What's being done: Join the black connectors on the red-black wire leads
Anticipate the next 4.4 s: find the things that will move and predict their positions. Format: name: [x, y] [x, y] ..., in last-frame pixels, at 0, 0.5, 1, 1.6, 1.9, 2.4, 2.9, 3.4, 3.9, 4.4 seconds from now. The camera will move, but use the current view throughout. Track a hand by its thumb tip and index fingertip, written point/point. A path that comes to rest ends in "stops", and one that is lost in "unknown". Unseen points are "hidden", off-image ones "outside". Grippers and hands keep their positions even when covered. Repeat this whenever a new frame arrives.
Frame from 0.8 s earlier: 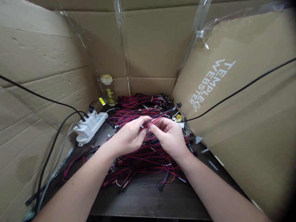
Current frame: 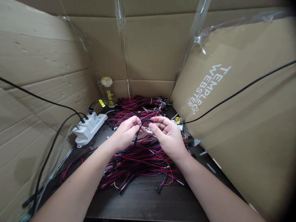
red-black wire lead with black connectors: [148, 121] [151, 123] [151, 125] [151, 129] [149, 135] [150, 131] [152, 132] [153, 131] [151, 126] [153, 130]
left hand: [141, 125]/[141, 128] [142, 131]/[143, 135] [138, 131]/[141, 130] [147, 129]/[145, 139] [146, 124]/[144, 136] [150, 126]/[148, 133] [150, 130]/[144, 126] [150, 130]/[152, 127] [145, 128]/[145, 129] [139, 126]/[138, 130]
right hand: [147, 124]/[151, 120] [152, 121]/[160, 113] [152, 122]/[154, 118] [151, 134]/[151, 125] [153, 134]/[151, 130] [150, 130]/[150, 125] [151, 129]/[150, 125] [152, 127]/[150, 124] [154, 126]/[150, 111] [161, 123]/[150, 121]

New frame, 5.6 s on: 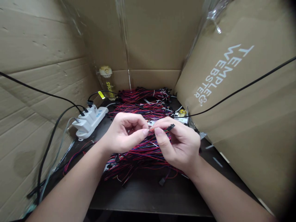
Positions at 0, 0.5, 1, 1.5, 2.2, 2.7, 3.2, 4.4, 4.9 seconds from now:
red-black wire lead with black connectors: [160, 129] [154, 126] [153, 125] [153, 124] [154, 124] [153, 125] [151, 124] [153, 121] [155, 120]
left hand: [151, 132]/[145, 136] [154, 132]/[150, 132] [152, 129]/[153, 132] [153, 129]/[151, 133] [153, 127]/[150, 131] [152, 126]/[148, 131] [152, 125]/[150, 131] [155, 119]/[155, 122] [159, 123]/[156, 123]
right hand: [155, 131]/[152, 133] [152, 131]/[153, 125] [154, 126]/[153, 127] [154, 121]/[153, 127] [157, 118]/[151, 124] [154, 123]/[153, 128] [150, 127]/[151, 127] [151, 123]/[156, 119] [152, 122]/[157, 119]

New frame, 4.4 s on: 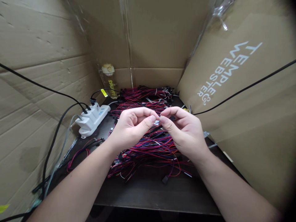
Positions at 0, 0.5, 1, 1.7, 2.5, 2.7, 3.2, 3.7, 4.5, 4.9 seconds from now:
left hand: [160, 117]/[160, 120] [164, 121]/[161, 120] [160, 116]/[157, 124] [159, 112]/[160, 120] [154, 106]/[152, 120] [158, 112]/[153, 123] [158, 119]/[156, 119] [161, 123]/[160, 123] [166, 120]/[159, 124] [161, 120]/[156, 125]
right hand: [156, 120]/[160, 116] [157, 120]/[161, 117] [151, 123]/[158, 121] [159, 116]/[159, 117] [158, 128]/[158, 126] [159, 126]/[158, 125] [161, 122]/[158, 126] [161, 121]/[160, 126] [160, 119]/[159, 123] [154, 123]/[158, 124]

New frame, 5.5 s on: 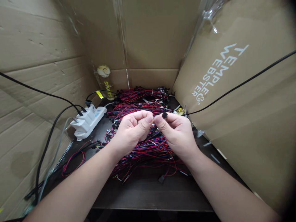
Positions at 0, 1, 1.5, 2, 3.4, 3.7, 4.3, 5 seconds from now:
red-black wire lead with black connectors: [156, 117] [156, 121] [155, 122] [155, 122] [153, 122] [153, 121] [152, 123] [152, 125]
left hand: [154, 116]/[152, 123] [155, 122]/[153, 125] [153, 122]/[151, 125] [154, 123]/[151, 130] [158, 121]/[153, 129] [156, 119]/[154, 127] [153, 120]/[151, 127] [158, 124]/[150, 131]
right hand: [151, 119]/[155, 128] [156, 119]/[155, 128] [155, 124]/[158, 131] [157, 121]/[158, 128] [155, 119]/[154, 126] [156, 116]/[151, 119] [151, 124]/[151, 126] [152, 125]/[153, 127]

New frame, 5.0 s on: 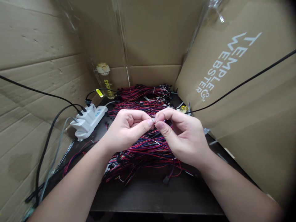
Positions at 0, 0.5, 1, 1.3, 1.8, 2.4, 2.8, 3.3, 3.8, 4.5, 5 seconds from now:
red-black wire lead with black connectors: [154, 124] [154, 127] [156, 121] [157, 121] [158, 124] [156, 124] [156, 125] [156, 125] [154, 125] [154, 127] [159, 131]
left hand: [161, 123]/[153, 130] [162, 129]/[154, 132] [159, 122]/[156, 126] [157, 121]/[156, 126] [157, 121]/[158, 127] [160, 126]/[155, 129] [156, 126]/[154, 131] [156, 125]/[155, 130] [159, 128]/[155, 129] [158, 134]/[154, 133] [160, 130]/[155, 136]
right hand: [155, 124]/[156, 126] [153, 128]/[155, 132] [157, 119]/[151, 117] [157, 117]/[155, 128] [155, 121]/[159, 129] [153, 123]/[159, 131] [152, 125]/[158, 133] [153, 122]/[160, 132] [155, 127]/[156, 124] [157, 131]/[154, 134] [161, 134]/[158, 107]

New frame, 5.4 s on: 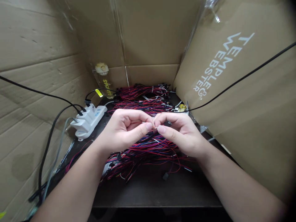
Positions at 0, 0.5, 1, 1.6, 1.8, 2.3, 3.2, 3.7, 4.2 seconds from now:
left hand: [155, 127]/[157, 129] [155, 135]/[153, 138] [150, 132]/[152, 134] [150, 132]/[156, 128] [151, 132]/[158, 127] [154, 131]/[158, 130] [162, 127]/[156, 127] [158, 130]/[143, 132] [156, 125]/[153, 130]
right hand: [155, 128]/[157, 131] [154, 134]/[161, 140] [155, 132]/[158, 138] [156, 124]/[159, 134] [158, 125]/[158, 134] [158, 128]/[160, 137] [157, 123]/[161, 132] [159, 131]/[161, 136] [160, 132]/[163, 136]

